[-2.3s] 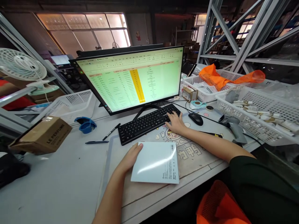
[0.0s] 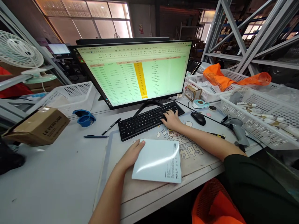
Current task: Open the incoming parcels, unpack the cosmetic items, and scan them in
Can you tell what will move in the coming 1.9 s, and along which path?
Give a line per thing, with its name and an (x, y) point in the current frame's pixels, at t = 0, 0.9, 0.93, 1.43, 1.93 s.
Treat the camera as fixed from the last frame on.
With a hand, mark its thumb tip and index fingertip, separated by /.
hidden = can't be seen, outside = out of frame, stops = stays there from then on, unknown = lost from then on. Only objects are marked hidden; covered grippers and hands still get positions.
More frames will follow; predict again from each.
pale blue flat product box: hidden (158, 162) (159, 162) (157, 163) (155, 156)

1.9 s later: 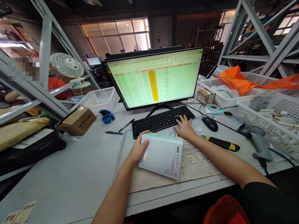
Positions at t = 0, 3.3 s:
right hand: (174, 125)/(176, 119) outside

